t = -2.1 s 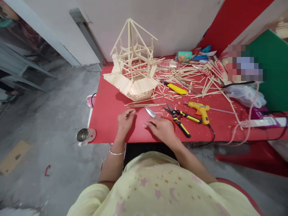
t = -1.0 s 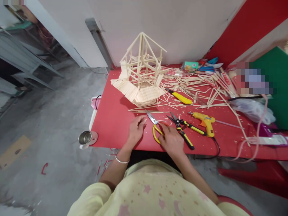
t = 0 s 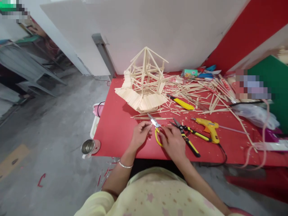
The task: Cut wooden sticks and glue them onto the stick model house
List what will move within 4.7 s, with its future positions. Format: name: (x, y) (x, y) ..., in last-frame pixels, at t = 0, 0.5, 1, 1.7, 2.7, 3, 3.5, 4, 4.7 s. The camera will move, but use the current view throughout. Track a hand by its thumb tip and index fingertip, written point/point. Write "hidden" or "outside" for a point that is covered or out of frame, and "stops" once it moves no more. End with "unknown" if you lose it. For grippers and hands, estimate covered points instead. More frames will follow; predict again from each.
short wooden stick piece: (150, 125) (163, 128) (167, 127) (166, 125) (158, 118) (160, 119) (158, 119) stops
left hand: (152, 125)/(151, 126) (165, 131)/(164, 136) (171, 130)/(169, 131) (167, 126)/(166, 129) (160, 119)/(160, 120) (161, 120)/(160, 119) (160, 119)/(160, 119) (160, 120)/(160, 117) (157, 119)/(159, 118)
right hand: (162, 133)/(161, 127) (168, 131)/(163, 130) (172, 129)/(168, 128) (170, 128)/(164, 125) (195, 93)/(193, 93) (196, 102)/(194, 101) (188, 102)/(186, 101) (172, 98)/(175, 96) (172, 95)/(176, 94)

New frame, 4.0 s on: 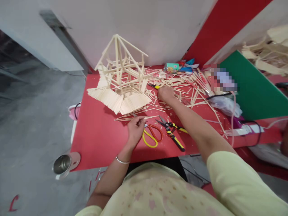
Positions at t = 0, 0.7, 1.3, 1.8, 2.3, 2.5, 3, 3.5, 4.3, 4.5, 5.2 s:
short wooden stick piece: (143, 119) (142, 120) (144, 121) (138, 127) (142, 130) (145, 130) (147, 132) (147, 131) (147, 132) (147, 132) (143, 131)
left hand: (146, 120)/(145, 117) (143, 120)/(144, 119) (145, 123)/(145, 121) (140, 129)/(138, 124) (143, 131)/(143, 132) (146, 132)/(145, 135) (148, 135)/(147, 137) (147, 134)/(149, 136) (148, 133)/(145, 132) (150, 136)/(146, 131) (144, 133)/(142, 131)
right hand: (157, 95)/(159, 92) (156, 92)/(160, 90) (146, 125)/(142, 123) (148, 131)/(148, 136) (147, 132)/(150, 136) (149, 131)/(146, 130) (149, 130)/(148, 135) (150, 128)/(149, 132) (149, 131)/(148, 135) (149, 132)/(148, 136) (155, 134)/(154, 137)

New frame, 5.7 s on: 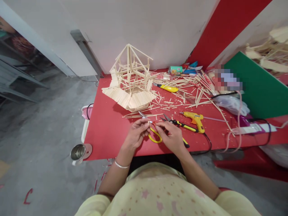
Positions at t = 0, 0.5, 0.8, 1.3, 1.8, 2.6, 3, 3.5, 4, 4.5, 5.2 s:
short wooden stick piece: (149, 123) (149, 125) (148, 125) (149, 124) (149, 124) (147, 125) (145, 125) (143, 124) (145, 124) (141, 125) (140, 129)
left hand: (150, 125)/(149, 121) (149, 124)/(146, 125) (148, 124)/(147, 126) (149, 125)/(148, 125) (149, 123)/(146, 124) (146, 123)/(146, 127) (144, 123)/(144, 126) (143, 123)/(143, 126) (144, 123)/(144, 125) (139, 125)/(140, 127) (140, 129)/(140, 133)
right hand: (158, 128)/(155, 126) (154, 129)/(152, 126) (152, 129)/(150, 126) (153, 127)/(150, 126) (152, 127)/(149, 124) (150, 128)/(147, 126) (149, 129)/(144, 126) (148, 129)/(143, 125) (149, 129)/(146, 125) (146, 130)/(143, 127) (141, 133)/(137, 128)

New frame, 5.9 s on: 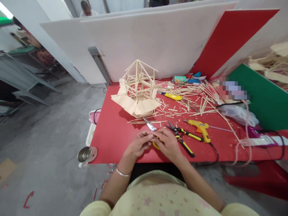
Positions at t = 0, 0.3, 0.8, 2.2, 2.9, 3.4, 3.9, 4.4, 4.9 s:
short wooden stick piece: (152, 134) (155, 134) (157, 131) (155, 133) (144, 126) (138, 125) (134, 124) (133, 125) (137, 127)
left hand: (153, 136)/(151, 137) (157, 135)/(154, 139) (157, 133)/(156, 136) (156, 135)/(153, 132) (145, 128)/(143, 127) (139, 126)/(138, 125) (135, 124)/(135, 124) (133, 126)/(132, 124) (136, 128)/(136, 128)
right hand: (153, 139)/(149, 132) (158, 136)/(154, 134) (160, 131)/(158, 133) (159, 132)/(154, 129) (156, 136)/(152, 134) (153, 137)/(149, 137) (151, 137)/(147, 137) (149, 138)/(146, 138) (141, 130)/(138, 125)

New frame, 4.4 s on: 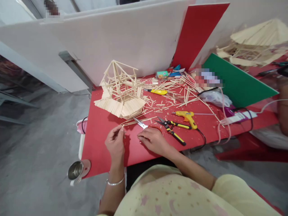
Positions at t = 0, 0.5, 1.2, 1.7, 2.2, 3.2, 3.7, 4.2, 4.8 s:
short wooden stick piece: (122, 127) (126, 129) (127, 131) (120, 124) (118, 119) (128, 128) (142, 121) (141, 121) (138, 120)
left hand: (123, 128)/(121, 127) (125, 130)/(125, 130) (128, 133)/(128, 131) (119, 126)/(120, 124) (118, 120)/(117, 118) (127, 131)/(127, 128) (142, 121)/(143, 123) (141, 122)/(143, 122) (138, 120)/(140, 121)
right hand: (140, 137)/(138, 138) (130, 132)/(126, 127) (129, 130)/(128, 131) (134, 131)/(132, 131) (136, 131)/(134, 131) (145, 129)/(144, 130) (158, 113)/(160, 114) (156, 108)/(157, 107) (153, 110)/(154, 110)

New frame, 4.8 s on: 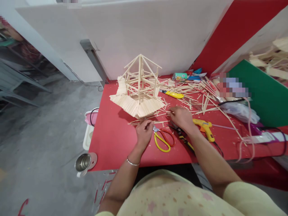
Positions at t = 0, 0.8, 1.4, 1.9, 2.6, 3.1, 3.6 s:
yellow and red handled scissors: (158, 133) (158, 133) (158, 133) (158, 133) (158, 133) (159, 137) (167, 146)
bunch of long wooden sticks: (145, 122) (145, 122) (145, 122) (145, 122) (145, 122) (150, 122) (159, 122)
left hand: (152, 123)/(154, 124) (153, 124)/(153, 125) (144, 120)/(144, 122) (141, 119)/(140, 118) (134, 122)/(135, 116) (143, 124)/(144, 120) (152, 128)/(152, 128)
right hand: (169, 114)/(168, 113) (156, 122)/(156, 123) (161, 113)/(159, 108) (158, 111)/(156, 109) (153, 123)/(154, 111) (163, 142)/(162, 133) (170, 153)/(172, 144)

